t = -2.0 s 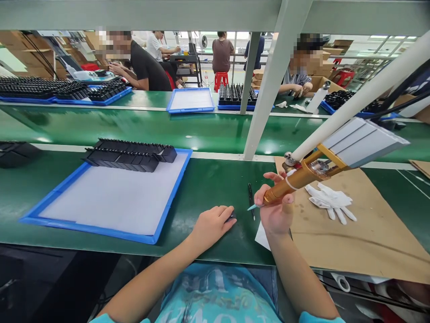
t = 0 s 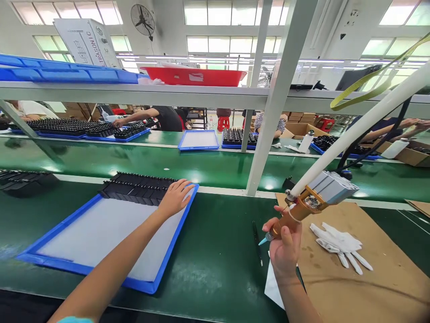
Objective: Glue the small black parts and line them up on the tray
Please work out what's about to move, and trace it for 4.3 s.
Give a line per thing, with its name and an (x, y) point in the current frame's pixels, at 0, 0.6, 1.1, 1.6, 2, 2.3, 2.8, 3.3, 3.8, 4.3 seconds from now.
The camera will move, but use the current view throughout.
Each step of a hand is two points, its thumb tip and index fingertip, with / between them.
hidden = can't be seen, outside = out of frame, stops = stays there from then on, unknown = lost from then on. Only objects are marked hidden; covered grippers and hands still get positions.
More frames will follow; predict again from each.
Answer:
small black plastic part: hidden (260, 173) (260, 173) (260, 173) (260, 173) (260, 173) (260, 173) (236, 185) (231, 226) (225, 224)
left hand: (190, 194)/(196, 186) (210, 191)/(212, 187) (210, 190)/(212, 187) (210, 191)/(212, 188) (210, 191)/(213, 189) (211, 192)/(213, 188) (233, 187)/(225, 176) (235, 197)/(232, 184) (229, 236)/(232, 221) (227, 238)/(228, 217)

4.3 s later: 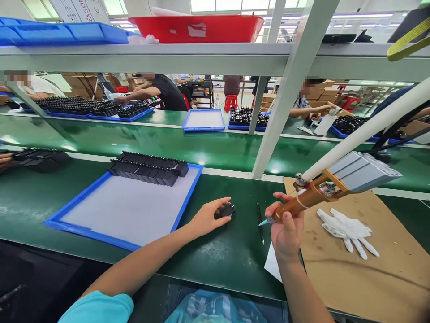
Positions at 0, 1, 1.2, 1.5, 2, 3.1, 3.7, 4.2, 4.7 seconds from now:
orange and silver glue dispenser gun: (320, 190) (295, 173) (296, 174) (293, 173) (282, 169) (310, 183) stops
small black plastic part: (226, 211) (220, 210) (220, 210) (218, 209) (217, 212) (227, 208) (224, 204) (222, 200) (212, 192)
left hand: (229, 218)/(231, 199) (228, 220)/(230, 208) (228, 221)/(230, 208) (227, 219)/(228, 208) (230, 222)/(230, 208) (230, 208)/(235, 200) (234, 215)/(236, 209) (225, 194)/(226, 189) (212, 183)/(215, 177)
right hand: (285, 210)/(284, 199) (265, 191)/(259, 186) (265, 191)/(260, 185) (263, 190)/(260, 179) (248, 189)/(245, 183) (287, 204)/(285, 190) (287, 205)/(284, 192) (288, 205)/(285, 193) (289, 204)/(288, 190)

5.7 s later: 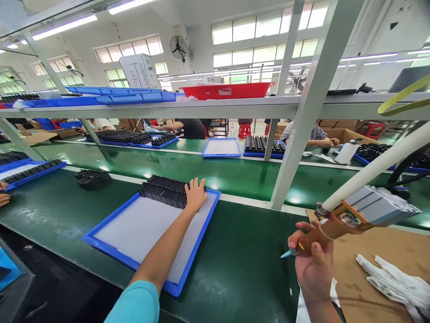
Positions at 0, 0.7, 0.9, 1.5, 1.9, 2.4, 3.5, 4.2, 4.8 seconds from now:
orange and silver glue dispenser gun: (343, 221) (341, 223) (343, 220) (343, 221) (345, 221) (346, 221) (347, 220) (338, 206) (330, 194)
small black plastic part: (200, 193) (194, 203) stops
left hand: (204, 191)/(205, 179) (194, 187)/(197, 187) (195, 188)/(197, 187) (197, 187)/(199, 184) (197, 186)/(200, 183) (197, 186)/(199, 184) (195, 185)/(197, 181) (201, 185)/(203, 179) (231, 220)/(237, 216)
right hand: (315, 239)/(313, 223) (313, 238)/(313, 222) (314, 238)/(315, 223) (312, 238)/(313, 223) (311, 237)/(314, 223) (310, 237)/(313, 222) (307, 237)/(325, 232) (295, 226)/(307, 217) (294, 229)/(308, 212)

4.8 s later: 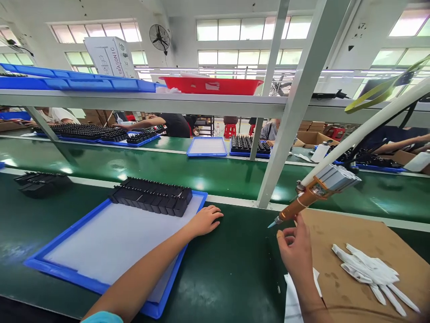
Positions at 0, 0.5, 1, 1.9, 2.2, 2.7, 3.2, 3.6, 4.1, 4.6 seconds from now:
orange and silver glue dispenser gun: (312, 192) (306, 193) (306, 192) (305, 192) (305, 192) (304, 193) (296, 194) (296, 192) (306, 200) (296, 197)
small black plastic part: hidden hidden (282, 194) (282, 194) (282, 194) (282, 194) (282, 194) (269, 194) (260, 254) (239, 249)
left hand: (219, 223)/(224, 218) (218, 223)/(224, 217) (218, 223)/(224, 216) (219, 223)/(224, 216) (219, 223)/(224, 216) (219, 223)/(224, 217) (241, 198)/(235, 182) (244, 199)/(240, 187) (226, 250)/(232, 227) (228, 237)/(233, 230)
right hand: (280, 228)/(293, 210) (275, 230)/(289, 210) (275, 231)/(287, 210) (273, 233)/(286, 211) (274, 233)/(286, 211) (274, 235)/(284, 210) (273, 235)/(283, 210) (274, 236)/(284, 210) (281, 229)/(295, 216) (264, 207)/(269, 196)

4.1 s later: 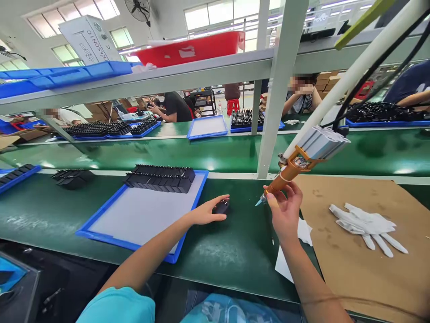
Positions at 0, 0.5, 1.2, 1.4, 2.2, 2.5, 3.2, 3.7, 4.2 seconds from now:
orange and silver glue dispenser gun: (296, 164) (283, 162) (272, 155) (270, 157) (268, 158) (268, 158) (268, 158) (268, 158) (264, 160)
small black plastic part: (221, 207) (201, 204) (198, 194) (204, 194) (207, 194) (211, 197) (202, 190) (202, 190) (211, 196)
left hand: (225, 215)/(230, 197) (226, 205)/(232, 199) (225, 202)/(229, 199) (226, 207)/(230, 198) (221, 201)/(222, 190) (224, 216)/(226, 197) (222, 209)/(221, 199) (223, 208)/(223, 198) (230, 215)/(232, 199)
right hand: (269, 193)/(284, 180) (251, 175)/(258, 165) (242, 168)/(249, 158) (240, 170)/(247, 160) (238, 171)/(245, 161) (238, 171)/(245, 162) (243, 175)/(243, 170) (245, 176)/(244, 166) (242, 180)/(239, 173)

